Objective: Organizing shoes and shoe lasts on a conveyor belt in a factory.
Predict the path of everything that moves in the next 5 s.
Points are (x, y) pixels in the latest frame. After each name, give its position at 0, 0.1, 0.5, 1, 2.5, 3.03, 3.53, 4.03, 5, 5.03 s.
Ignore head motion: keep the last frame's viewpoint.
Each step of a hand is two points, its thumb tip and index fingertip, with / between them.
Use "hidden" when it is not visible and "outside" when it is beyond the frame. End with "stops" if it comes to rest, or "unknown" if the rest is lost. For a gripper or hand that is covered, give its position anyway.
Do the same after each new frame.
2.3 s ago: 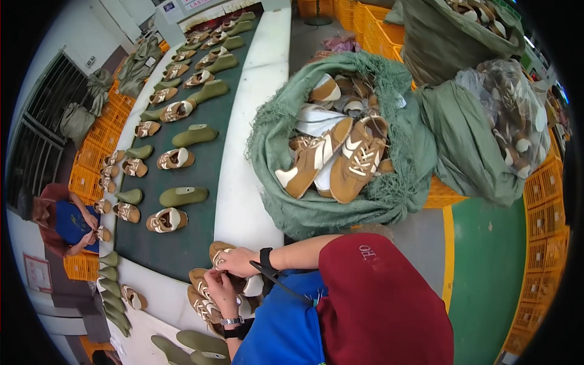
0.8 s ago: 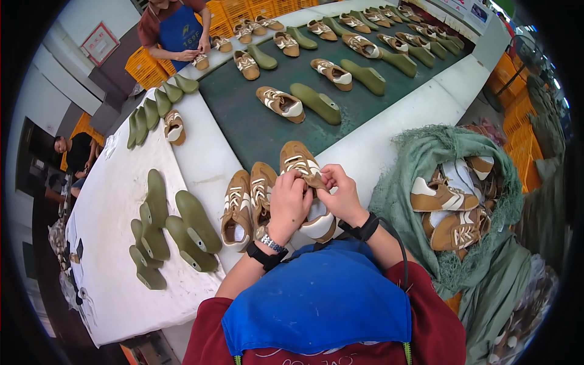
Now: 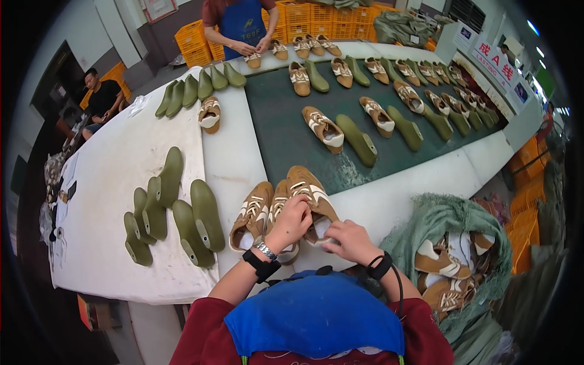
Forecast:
brown and white sneaker: (312, 203) (319, 194) (283, 149) (270, 144) (284, 132) stops
brown and white sneaker: (252, 217) (252, 217) (246, 212) (343, 276) stops
brown and white sneaker: (443, 292) (443, 292) (443, 292) (443, 292) (443, 292) (443, 292) (443, 292) (443, 292) (494, 290) (506, 281)
green shoe last: (207, 214) (207, 214) (207, 214) (206, 214) (209, 208) (248, 178) (329, 163) (331, 159) (351, 154) (351, 154)
green shoe last: (192, 234) (192, 234) (192, 234) (192, 234) (192, 234) (192, 234) (190, 231) (196, 237) (256, 286) (256, 286)
left hand: (309, 216)/(308, 210) (301, 215)/(299, 203) (240, 244)/(231, 231) (214, 244)/(204, 234) (212, 225)/(198, 216) (262, 204)/(245, 186) (194, 237)/(181, 227) (193, 242)/(182, 230) (327, 262)/(343, 250) (326, 261)/(341, 249)
right hand: (325, 247)/(329, 236) (330, 224)/(332, 216) (284, 160)/(287, 155) (274, 160)/(272, 158) (223, 207)/(226, 204) (244, 183)/(242, 186) (326, 173)/(331, 158) (336, 186)/(338, 176) (493, 300)/(495, 291) (501, 302)/(501, 293)

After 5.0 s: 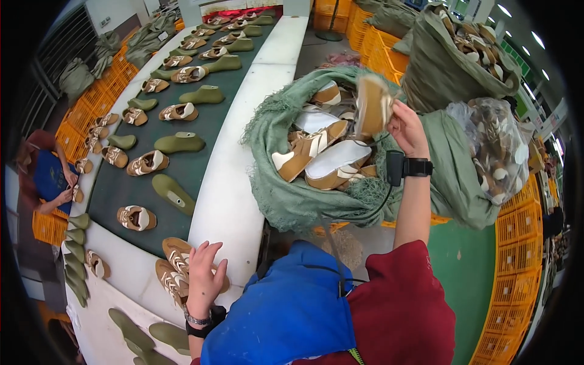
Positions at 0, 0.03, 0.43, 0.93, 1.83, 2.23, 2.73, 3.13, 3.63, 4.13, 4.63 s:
brown and white sneaker: (374, 107) (372, 89) (182, 210) (222, 241) (214, 244) stops
brown and white sneaker: (308, 151) (308, 151) (308, 151) (302, 154) (323, 132) (323, 132) (323, 132) (323, 132) (323, 132) (323, 132) (301, 137)
frayed green woven sack: (324, 151) (324, 151) (324, 151) (324, 151) (324, 151) (336, 149) (329, 147) (327, 147) (324, 149) stops
thin dark cord: hidden hidden hidden hidden (268, 176) (260, 135) (242, 129) (252, 143) (216, 188) stops
left hand: (225, 263)/(221, 244) (224, 263)/(220, 245) (206, 231)/(201, 218) (212, 248)/(209, 245) (263, 155)/(274, 166) (258, 111)/(268, 115) (210, 95)/(216, 102) (204, 89)/(207, 93) (199, 137)/(193, 125) (231, 151)/(236, 135) (276, 257)/(278, 232)
right hand: (385, 112)/(378, 106) (391, 104)/(383, 100) (219, 237)/(215, 238) (325, 150)/(318, 136) (256, 264)/(244, 263) (302, 165)/(296, 152) (311, 97)/(313, 109) (336, 98)/(349, 105) (433, 121)/(438, 124) (382, 145)/(379, 138) (299, 135)/(306, 124)

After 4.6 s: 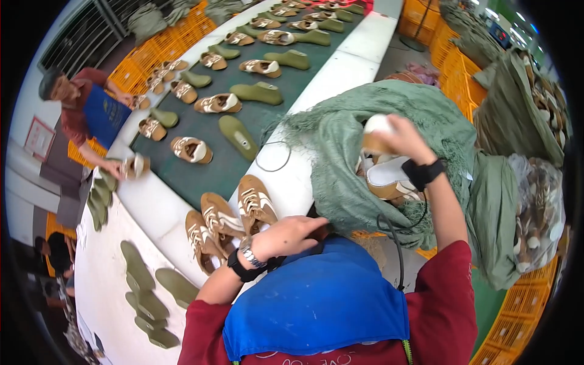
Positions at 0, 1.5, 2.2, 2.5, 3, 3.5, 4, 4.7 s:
brown and white sneaker: (203, 242) (190, 251) (211, 275) stops
brown and white sneaker: (378, 137) (274, 185) (261, 192) (266, 192) stops
brown and white sneaker: (392, 178) (392, 178) (392, 178) (392, 178) (397, 176) (405, 167) (264, 179) (183, 258)
left hand: (315, 243)/(326, 221) (219, 261)/(201, 250) (176, 306)/(166, 296) (154, 320)/(144, 307) (336, 243)/(340, 227) (388, 196)/(380, 165) (292, 256)/(271, 213) (182, 275)/(171, 268)
right hand: (375, 134)/(383, 126) (297, 206)/(294, 203) (298, 206)/(287, 198) (346, 165)/(345, 152) (399, 183)/(404, 172) (423, 176)/(423, 168) (294, 216)/(277, 153) (205, 260)/(181, 262)

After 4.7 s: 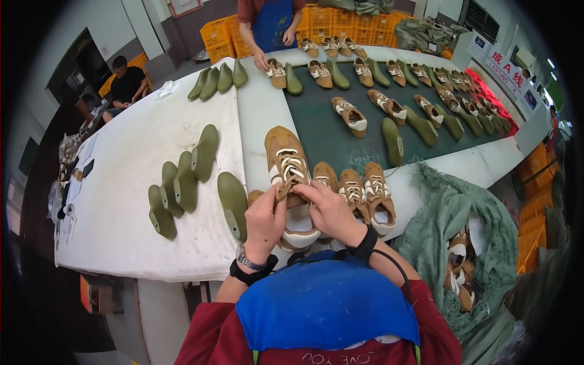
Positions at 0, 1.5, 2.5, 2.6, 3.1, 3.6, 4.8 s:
brown and white sneaker: (291, 186) (299, 185) (298, 121) (314, 119) stops
green shoe last: (234, 205) (234, 205) (227, 213) (229, 210) (252, 167) (333, 138) (346, 141)
left hand: (281, 198)/(278, 184) (289, 192)/(285, 175) (231, 233)/(215, 222) (234, 230)/(223, 219) (257, 203)/(246, 184) (262, 221)/(259, 209) (183, 176)/(178, 167)
right hand: (313, 204)/(298, 187) (321, 220)/(310, 206) (303, 140)/(298, 127) (274, 159)/(269, 154) (255, 159)/(243, 175) (341, 127)/(337, 133) (395, 163)/(389, 152)

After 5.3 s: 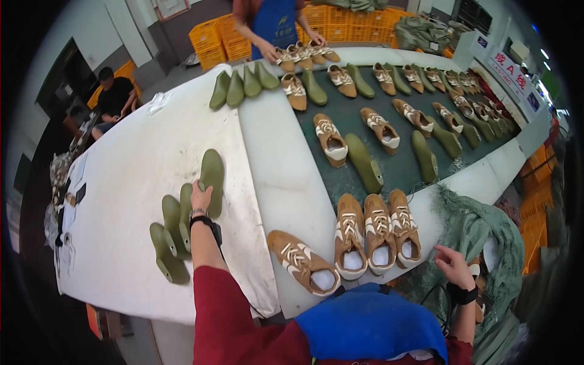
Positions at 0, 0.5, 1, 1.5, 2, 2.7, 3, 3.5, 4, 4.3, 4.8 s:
green shoe last: (212, 182) (298, 182) stops
green shoe last: (187, 214) (187, 214) (195, 217) (243, 185) (277, 170) stops
green shoe last: (173, 225) (173, 225) (176, 224) (221, 181) (248, 170) stops
green shoe last: (167, 255) (167, 255) (170, 246) (209, 203) (232, 191) stops
left hand: (210, 186)/(197, 177) (221, 194)/(205, 183) (168, 248)/(161, 238) (205, 203)/(196, 192) (339, 239)/(341, 220) (371, 239)/(373, 234) (377, 236)/(380, 234) (376, 239)/(379, 224) (373, 239)/(375, 225) (368, 236)/(369, 223) (367, 238)/(369, 230)
right hand: (438, 262)/(437, 248) (407, 254)/(404, 241) (408, 251)/(406, 242) (404, 251)/(402, 242) (387, 248)/(387, 236) (381, 243)/(385, 235) (389, 240)/(391, 236) (400, 237)/(400, 232) (387, 241)/(381, 231) (383, 248)/(376, 247) (407, 238)/(408, 225)

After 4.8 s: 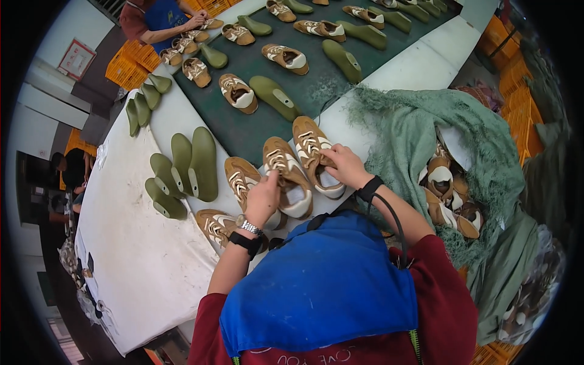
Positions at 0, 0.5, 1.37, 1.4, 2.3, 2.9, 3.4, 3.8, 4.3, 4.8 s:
brown and white sneaker: (246, 186) (246, 186) (246, 186) (246, 186) (243, 195) (244, 198) (242, 189) stops
brown and white sneaker: (317, 156) (317, 161) (326, 168) (325, 168) (325, 155) stops
left hand: (277, 187)/(273, 179) (305, 168)/(300, 162) (313, 183)/(322, 177) (313, 185)/(322, 180) (238, 243)/(220, 238) (238, 245)/(223, 240) (234, 235)/(227, 228) (230, 228)/(229, 224) (235, 222)/(236, 217) (235, 222)/(235, 221)
right hand: (329, 167)/(323, 153) (327, 169)/(316, 160) (343, 163)/(342, 154) (346, 161)/(346, 151) (255, 223)/(247, 221) (264, 220)/(256, 219) (231, 225)/(233, 221) (231, 213)/(236, 219) (233, 211)/(235, 217) (236, 225)/(239, 221)

